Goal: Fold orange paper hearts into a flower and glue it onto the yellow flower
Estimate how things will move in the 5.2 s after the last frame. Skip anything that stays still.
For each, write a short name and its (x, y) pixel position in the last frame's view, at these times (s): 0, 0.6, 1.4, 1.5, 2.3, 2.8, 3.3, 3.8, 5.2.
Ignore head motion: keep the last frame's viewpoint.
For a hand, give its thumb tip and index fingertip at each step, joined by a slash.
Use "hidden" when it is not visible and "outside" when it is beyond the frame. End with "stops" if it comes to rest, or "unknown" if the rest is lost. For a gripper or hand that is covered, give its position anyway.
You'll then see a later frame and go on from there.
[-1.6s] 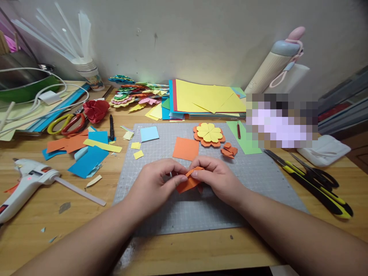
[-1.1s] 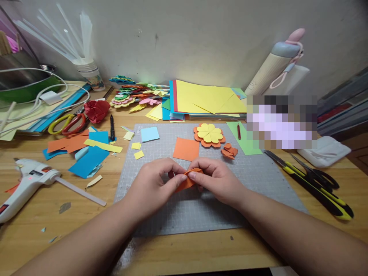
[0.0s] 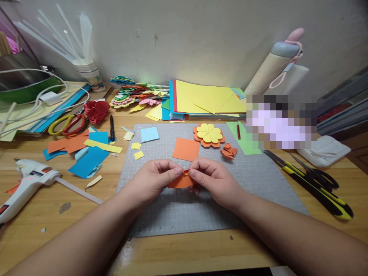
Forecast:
folded orange paper piece: (182, 179) (183, 180) (185, 182) (185, 183) (189, 184) (193, 178) (196, 170) (198, 170) (198, 174)
left hand: (187, 168)/(182, 177) (188, 171)/(182, 179) (189, 174)/(183, 182) (187, 175)/(182, 184) (188, 175)/(182, 184) (189, 175)/(185, 184) (189, 173)/(186, 176) (190, 177)/(188, 175) (190, 176)/(184, 183)

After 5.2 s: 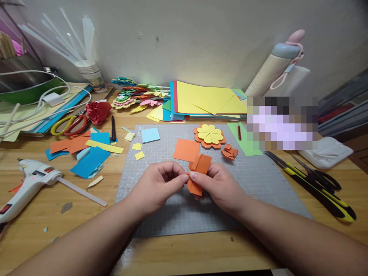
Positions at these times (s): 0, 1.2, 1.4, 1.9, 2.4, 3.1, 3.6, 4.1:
folded orange paper piece: (199, 175) (197, 175) (196, 177) (191, 177) (195, 170) (195, 170) (196, 186) (196, 181)
left hand: (191, 177)/(185, 183) (187, 180)/(183, 190) (186, 181)/(180, 191) (181, 184)/(173, 194) (188, 172)/(185, 179) (188, 171)/(182, 187) (191, 188)/(180, 198) (189, 176)/(184, 179)
right hand: (189, 174)/(193, 184) (187, 181)/(195, 190) (188, 182)/(195, 191) (186, 187)/(190, 199) (191, 173)/(190, 181) (190, 172)/(190, 181) (189, 176)/(190, 186) (185, 178)/(188, 184)

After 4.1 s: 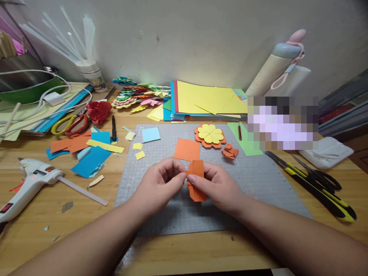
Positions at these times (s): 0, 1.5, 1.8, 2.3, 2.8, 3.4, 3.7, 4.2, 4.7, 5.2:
left hand: (189, 175)/(185, 179) (192, 181)/(187, 186) (192, 179)/(188, 182) (192, 182)/(186, 184) (189, 181)/(180, 190) (190, 180)/(183, 190) (188, 182)/(182, 191) (183, 184)/(177, 194) (189, 174)/(186, 178) (190, 173)/(187, 180)
right hand: (186, 177)/(189, 183) (189, 188)/(190, 194) (189, 187)/(189, 191) (189, 189)/(190, 192) (186, 186)/(190, 188) (188, 181)/(193, 188) (188, 181)/(194, 190) (189, 188)/(197, 200) (190, 172)/(188, 179) (190, 176)/(188, 182)

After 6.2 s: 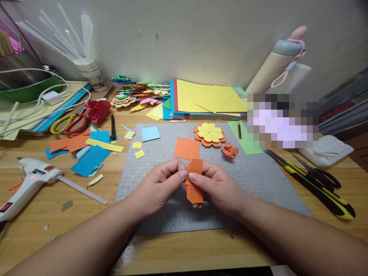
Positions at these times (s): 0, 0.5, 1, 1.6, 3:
folded orange paper piece: (195, 181) (197, 175) (193, 177) (191, 170) (192, 170)
left hand: (190, 171)/(184, 183) (190, 173)/(181, 188) (190, 176)/(178, 188) (185, 167)/(182, 171) (187, 168)/(184, 174)
right hand: (188, 175)/(189, 183) (191, 168)/(190, 174) (186, 177)/(187, 185) (202, 153)/(196, 166) (190, 167)/(194, 169)

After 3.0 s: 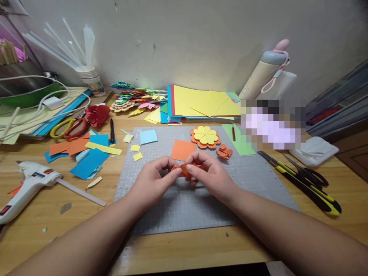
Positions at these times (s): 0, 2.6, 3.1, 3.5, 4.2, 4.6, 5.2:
left hand: (183, 169)/(180, 174) (179, 171)/(176, 174) (179, 171)/(176, 174) (182, 168)/(178, 172) (184, 167)/(184, 175) (179, 171)/(182, 168) (184, 178)/(190, 175)
right hand: (186, 167)/(190, 169) (274, 132)/(280, 125) unknown

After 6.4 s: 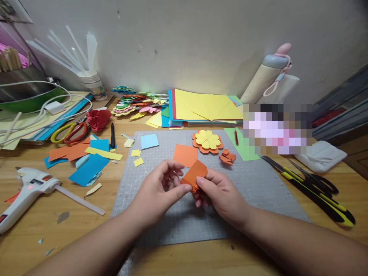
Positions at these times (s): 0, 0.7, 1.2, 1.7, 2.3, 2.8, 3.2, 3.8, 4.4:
folded orange paper piece: (194, 176) (189, 169) (191, 169) (193, 173) (195, 171) (195, 173) (194, 174) (194, 176) (195, 181)
left hand: (192, 185)/(187, 174) (189, 180)/(184, 188) (187, 179)/(185, 187) (187, 176)/(182, 188) (189, 182)/(188, 185) (190, 183)/(184, 191) (191, 183)/(183, 191) (191, 184)/(182, 191) (188, 191)/(181, 194)
right hand: (194, 178)/(195, 189) (187, 182)/(188, 186) (188, 182)/(189, 186) (194, 174)/(189, 188) (195, 171)/(192, 188) (195, 174)/(194, 192) (194, 175)/(194, 193) (192, 178)/(192, 194) (187, 190)/(193, 202)

